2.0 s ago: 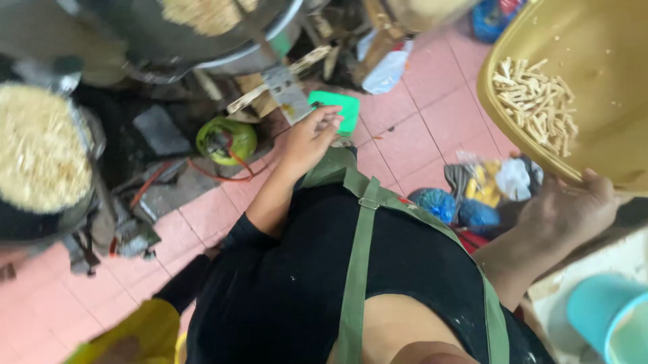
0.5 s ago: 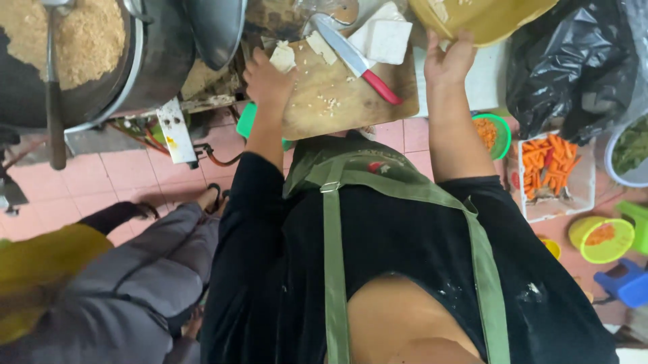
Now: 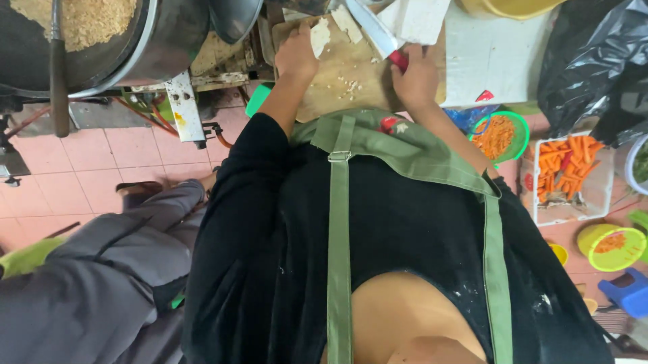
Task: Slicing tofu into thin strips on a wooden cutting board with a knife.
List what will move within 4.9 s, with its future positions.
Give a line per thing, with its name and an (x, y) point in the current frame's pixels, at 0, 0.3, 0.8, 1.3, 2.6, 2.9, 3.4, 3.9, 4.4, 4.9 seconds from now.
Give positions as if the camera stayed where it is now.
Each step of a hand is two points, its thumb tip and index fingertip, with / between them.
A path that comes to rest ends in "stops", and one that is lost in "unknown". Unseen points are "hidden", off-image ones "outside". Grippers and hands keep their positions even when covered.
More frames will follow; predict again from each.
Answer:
red-handled knife: (383, 38) (367, 43) (365, 59) (372, 70) (358, 76) (356, 71) (355, 76) (355, 72) (354, 79) (352, 81)
flat cream tofu slab: (320, 37) (318, 47) (315, 62) (333, 65) (335, 55) (333, 56) (333, 56) (336, 53) (335, 55) (336, 58)
left hand: (310, 58)/(306, 27) (315, 67)/(306, 40) (312, 57)/(295, 41) (340, 77)/(322, 52) (349, 61)/(324, 45) (334, 58)/(320, 48) (335, 58)/(323, 58) (336, 57)/(324, 56) (334, 61)/(324, 56) (335, 66)/(321, 57)
right hand: (394, 68)/(407, 53) (382, 66)/(385, 60) (373, 81)/(380, 79) (380, 91)/(386, 89) (368, 98)/(371, 88) (366, 97)/(370, 85) (362, 99)/(373, 97) (365, 97)/(376, 96) (363, 101)/(373, 100) (364, 106)/(375, 104)

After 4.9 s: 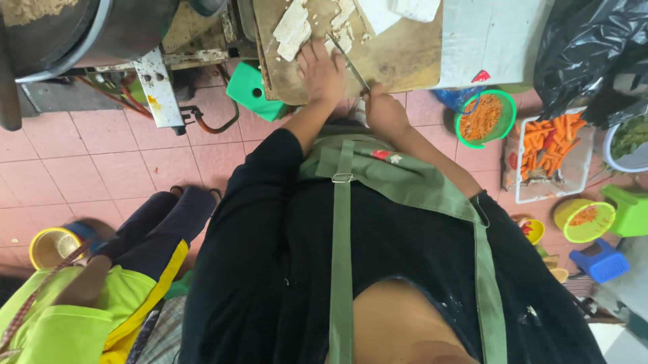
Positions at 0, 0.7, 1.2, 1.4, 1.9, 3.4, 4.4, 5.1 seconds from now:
flat cream tofu slab: (337, 43) (329, 52) (326, 52) (325, 53) (325, 54) (323, 55) (327, 55) (332, 54)
left hand: (336, 53)/(321, 42) (334, 64)/(322, 39) (336, 55)/(322, 45) (335, 55)/(322, 46) (333, 57)/(322, 45) (331, 60)/(319, 51) stops

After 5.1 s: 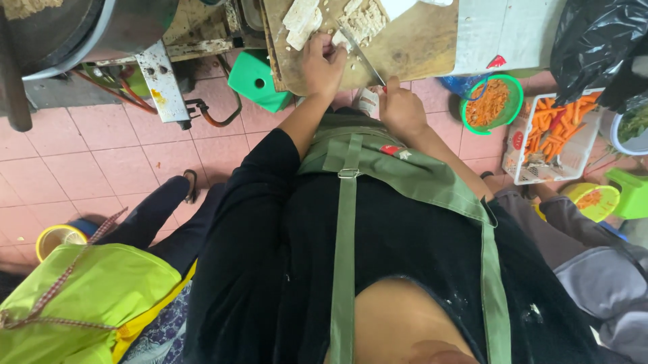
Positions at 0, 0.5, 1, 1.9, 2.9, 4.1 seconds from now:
red-handled knife: (368, 63) (365, 67) (359, 63) (364, 67) (361, 66) (355, 75)
left hand: (340, 46)/(330, 38) (341, 45)/(331, 37) (339, 43)/(330, 37) (342, 53)/(328, 33) (337, 47)/(328, 38) (307, 43)/(284, 1)

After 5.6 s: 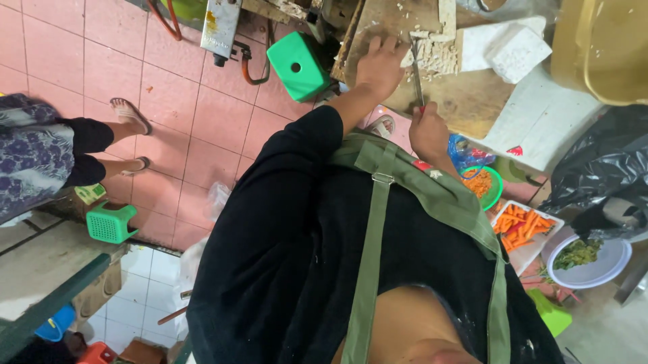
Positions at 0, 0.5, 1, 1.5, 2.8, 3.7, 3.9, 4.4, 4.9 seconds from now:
red-handled knife: (417, 81) (418, 82) (417, 85) (414, 87) (403, 89) stops
flat cream tofu slab: (407, 57) (404, 57) (401, 57) (394, 58) (387, 67) stops
left hand: (401, 72)/(407, 47) (399, 70)/(401, 47) (406, 62)/(397, 49) (401, 62)/(392, 51) (389, 77)/(387, 53) (394, 68)/(390, 54) (391, 68)/(388, 56) (389, 68)/(386, 57) (388, 68)/(380, 55)
right hand: (415, 109)/(426, 112) (417, 110)/(427, 112) (416, 115)/(425, 117) (417, 115)/(426, 117) (408, 118)/(419, 118) stops

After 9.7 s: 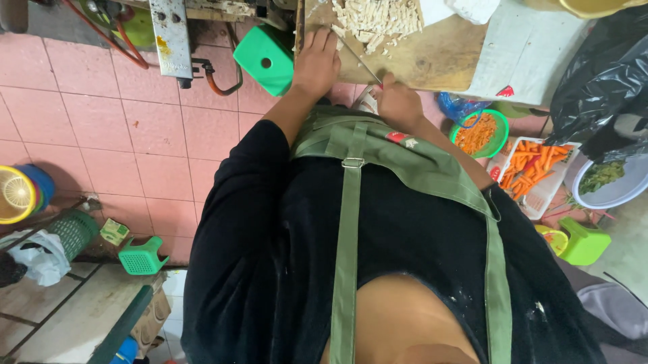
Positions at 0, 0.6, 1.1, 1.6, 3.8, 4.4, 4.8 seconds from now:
red-handled knife: (362, 63) (365, 60) (365, 64) (367, 64) (494, 47) (359, 38) (351, 46)
white tofu block: (473, 9) (473, 9) (473, 9) (473, 9) hidden (313, 48) (321, 33)
right hand: (374, 89)/(389, 83) (377, 88)/(390, 84) (377, 90)/(390, 81) (379, 89)/(391, 85) (475, 71)/(475, 85) (372, 68)/(382, 68) (366, 73)/(380, 71)

